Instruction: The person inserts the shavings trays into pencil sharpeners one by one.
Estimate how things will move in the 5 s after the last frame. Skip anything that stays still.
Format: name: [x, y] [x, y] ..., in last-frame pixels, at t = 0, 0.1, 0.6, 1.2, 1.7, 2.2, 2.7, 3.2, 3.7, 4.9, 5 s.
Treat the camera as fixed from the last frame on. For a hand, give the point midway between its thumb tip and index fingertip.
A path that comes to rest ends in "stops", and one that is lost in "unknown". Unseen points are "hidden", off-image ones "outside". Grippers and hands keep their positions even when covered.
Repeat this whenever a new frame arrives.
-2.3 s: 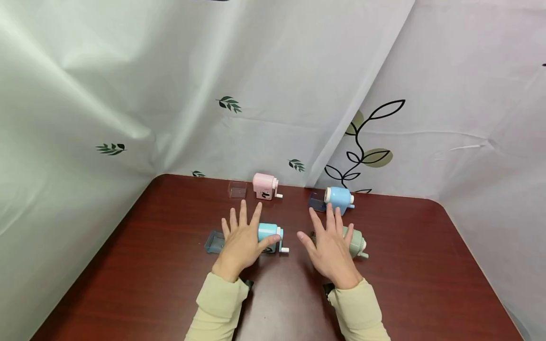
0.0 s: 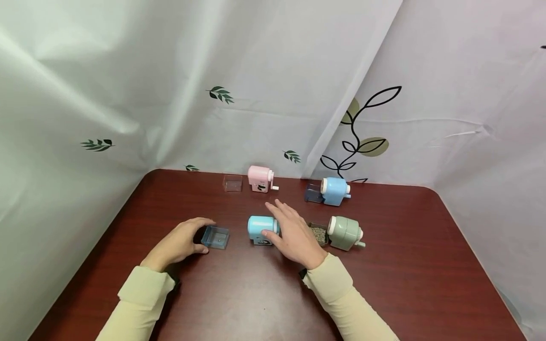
translucent blue-grey shavings tray: [216, 238] [216, 237] [219, 236] [229, 235] [234, 234] [237, 234] [240, 234] [244, 234] [245, 232] [250, 235] [250, 235]
left hand: [205, 239] [205, 239] [208, 238] [218, 238] [224, 237] [228, 236] [230, 237] [235, 237] [237, 235] [245, 236] [245, 236]

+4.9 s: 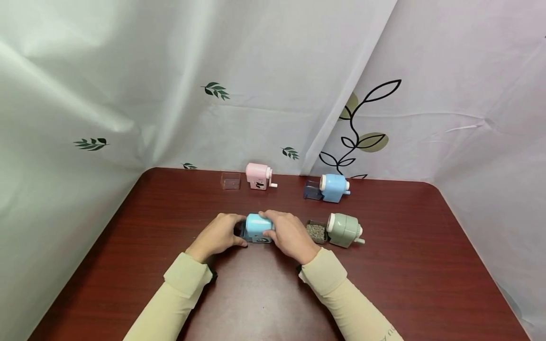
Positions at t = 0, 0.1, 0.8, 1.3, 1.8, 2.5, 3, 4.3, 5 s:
left hand: [244, 234] [244, 234] [246, 236] [247, 236] [249, 236] [250, 236] [251, 231] [304, 221] [311, 222]
right hand: [255, 225] [255, 225] [255, 226] [255, 226] [254, 226] [254, 226] [257, 222] [329, 222] [335, 227]

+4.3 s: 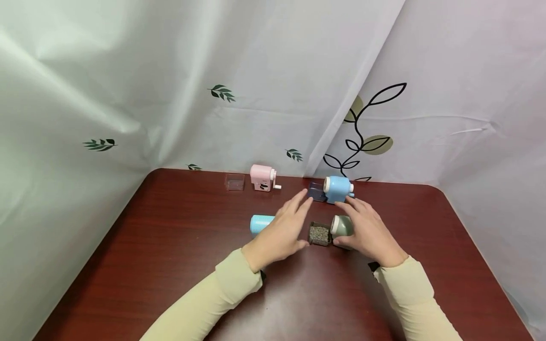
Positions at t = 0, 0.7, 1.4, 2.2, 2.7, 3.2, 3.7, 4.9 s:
left hand: [308, 222] [315, 224] [313, 226] [310, 233] [309, 232] [314, 235] [317, 237] [324, 238]
right hand: [334, 223] [339, 229] [342, 229] stops

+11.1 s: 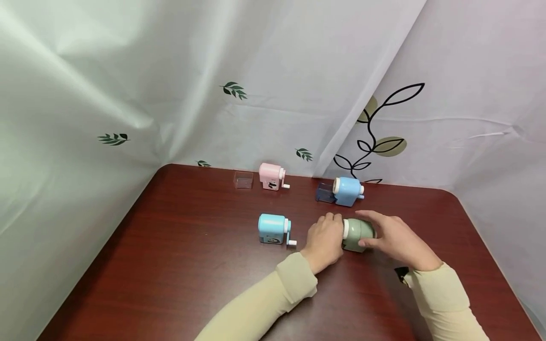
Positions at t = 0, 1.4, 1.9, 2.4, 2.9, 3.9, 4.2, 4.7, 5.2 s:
clear pinkish shavings tray: [243, 180] [243, 180] [244, 180] [244, 180] [245, 180] [250, 180] [251, 181] stops
left hand: [340, 238] [238, 170] [231, 178] [231, 180] [233, 181] [239, 180] [241, 180] stops
right hand: [356, 230] [282, 165] [267, 167] [267, 167] [264, 167] [266, 172] stops

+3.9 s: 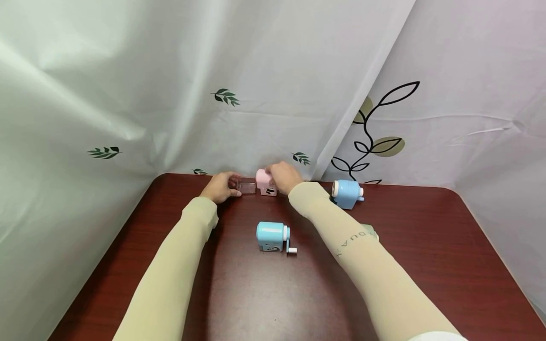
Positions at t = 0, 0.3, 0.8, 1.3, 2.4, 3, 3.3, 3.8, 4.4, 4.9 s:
left hand: [236, 186] [237, 186] [241, 187] [241, 187] [246, 187] [248, 186] [250, 186] [251, 185] [254, 187] [255, 188]

